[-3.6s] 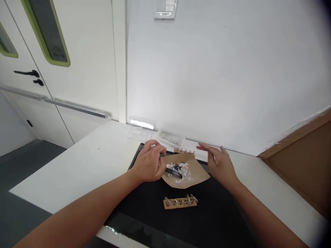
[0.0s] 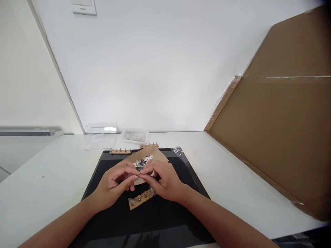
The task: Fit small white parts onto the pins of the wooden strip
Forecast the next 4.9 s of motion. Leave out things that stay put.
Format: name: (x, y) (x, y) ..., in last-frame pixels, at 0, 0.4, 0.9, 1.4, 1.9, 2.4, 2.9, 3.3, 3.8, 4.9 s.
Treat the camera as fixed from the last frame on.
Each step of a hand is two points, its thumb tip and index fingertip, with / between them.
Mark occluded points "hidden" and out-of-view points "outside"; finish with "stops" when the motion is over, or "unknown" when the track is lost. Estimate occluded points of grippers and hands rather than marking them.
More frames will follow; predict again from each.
translucent false nail tip: (139, 175) (138, 173) (147, 160) (144, 163) (146, 159) (146, 160) (145, 160) (145, 161) (143, 162) (140, 163)
left hand: (134, 176)/(140, 175) (135, 174)/(138, 179) (129, 165)/(131, 163) (133, 173)/(134, 169) (131, 168)/(136, 165) (134, 167)/(139, 167) (135, 170)/(140, 169) (135, 170)/(138, 175) (134, 169)/(135, 180) (134, 168)/(135, 178)
right hand: (141, 177)/(142, 175) (140, 175)/(139, 172) (148, 161)/(145, 159) (146, 165)/(145, 165) (148, 161)/(147, 160) (148, 162)/(147, 162) (148, 161)/(148, 163) (146, 162)/(146, 165) (145, 162)/(146, 164) (142, 163)/(144, 166)

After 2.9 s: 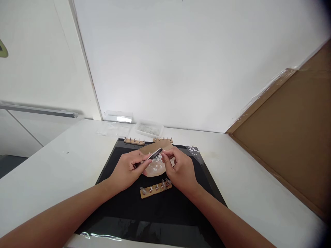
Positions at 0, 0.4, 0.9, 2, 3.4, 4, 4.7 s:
left hand: (151, 160)/(155, 161) (150, 161)/(152, 166) (150, 159)/(149, 170) stops

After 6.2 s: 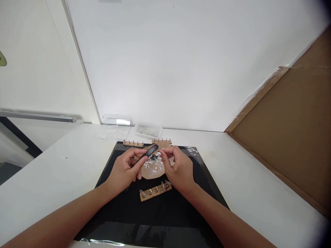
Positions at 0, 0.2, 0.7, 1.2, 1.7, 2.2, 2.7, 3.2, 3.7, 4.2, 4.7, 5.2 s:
black nail file: (140, 160) (138, 165) (141, 171) (141, 172) (141, 170) (141, 170) (141, 172) (142, 172) (143, 167) (143, 166) stops
translucent false nail tip: (160, 151) (159, 153) (158, 153) (154, 158) (155, 155) (155, 156) (156, 155) (158, 153) (156, 154) stops
left hand: (148, 158)/(146, 153) (150, 159)/(146, 154) (152, 161)/(153, 164) (151, 162)/(153, 168) (151, 161)/(154, 166) (152, 161)/(155, 166) (152, 161)/(155, 167) (152, 162)/(155, 166) (150, 164)/(154, 163) (149, 164)/(154, 160) stops
right hand: (163, 152)/(163, 152) (161, 154)/(160, 154) (159, 154)/(159, 155) (157, 156)/(158, 160) (157, 156)/(158, 160) (157, 157)/(158, 159) (159, 156)/(159, 159) (160, 155)/(160, 157) (159, 156)/(159, 160) (157, 157)/(157, 162) stops

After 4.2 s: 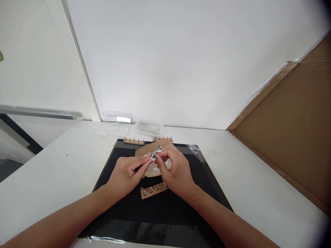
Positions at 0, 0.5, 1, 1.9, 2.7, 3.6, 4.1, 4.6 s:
black nail file: (144, 164) (144, 162) (145, 161) (145, 161) (143, 163) (146, 170) (146, 170) (142, 161)
translucent false nail tip: (155, 155) (157, 154) (156, 155) (155, 156) (158, 152) (157, 155) (158, 154) (164, 149)
left hand: (150, 162)/(155, 158) (149, 161)/(154, 158) (149, 162)/(155, 157) (149, 162)/(155, 157) (150, 162)/(155, 157) (154, 160)/(157, 162) (154, 160)/(156, 163) (148, 158)/(149, 152)
right hand: (158, 155)/(159, 160) (158, 154)/(160, 158) (158, 155)/(159, 161) (157, 156)/(158, 161) (159, 154)/(160, 156) (160, 154)/(161, 158) (160, 154)/(162, 158) (166, 149)/(166, 151)

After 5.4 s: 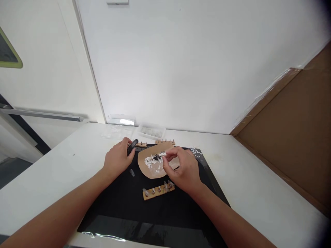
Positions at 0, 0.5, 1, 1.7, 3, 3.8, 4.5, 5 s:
black nail file: (127, 151) (125, 153) (125, 155) (123, 159) stops
translucent false nail tip: (163, 156) (162, 157) (161, 156) (156, 160) (158, 166) (159, 167) (155, 178) (155, 178)
left hand: (133, 148)/(130, 144) (131, 150)/(128, 149) (142, 151)/(143, 152) (154, 163)/(160, 158) (158, 168)/(159, 165) (156, 166)/(155, 168) (153, 177)/(153, 177) (152, 177)/(154, 177)
right hand: (166, 157)/(168, 156) (165, 157)/(167, 158) (164, 157)/(165, 159) (159, 161)/(162, 164) (156, 166)/(163, 167) (155, 177)/(163, 168) (159, 198)/(160, 183) (158, 195)/(159, 183)

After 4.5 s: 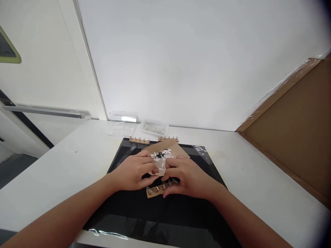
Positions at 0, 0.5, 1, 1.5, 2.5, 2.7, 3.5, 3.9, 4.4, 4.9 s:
left hand: (157, 175)/(157, 175) (156, 175)/(158, 175) (158, 178)/(160, 178) (161, 187)/(163, 184) (165, 192)/(163, 190) (165, 191)/(162, 190) (166, 190)/(163, 187) (165, 192)/(164, 189) (165, 190)/(167, 189) (153, 167)/(160, 166)
right hand: (163, 197)/(164, 181) (162, 194)/(163, 181) (162, 194)/(163, 182) (162, 198)/(164, 182) (178, 168)/(175, 164) (177, 169)/(175, 165) (175, 169)/(175, 166) (175, 170)/(174, 167) (176, 171)/(174, 167) (172, 162)/(175, 168)

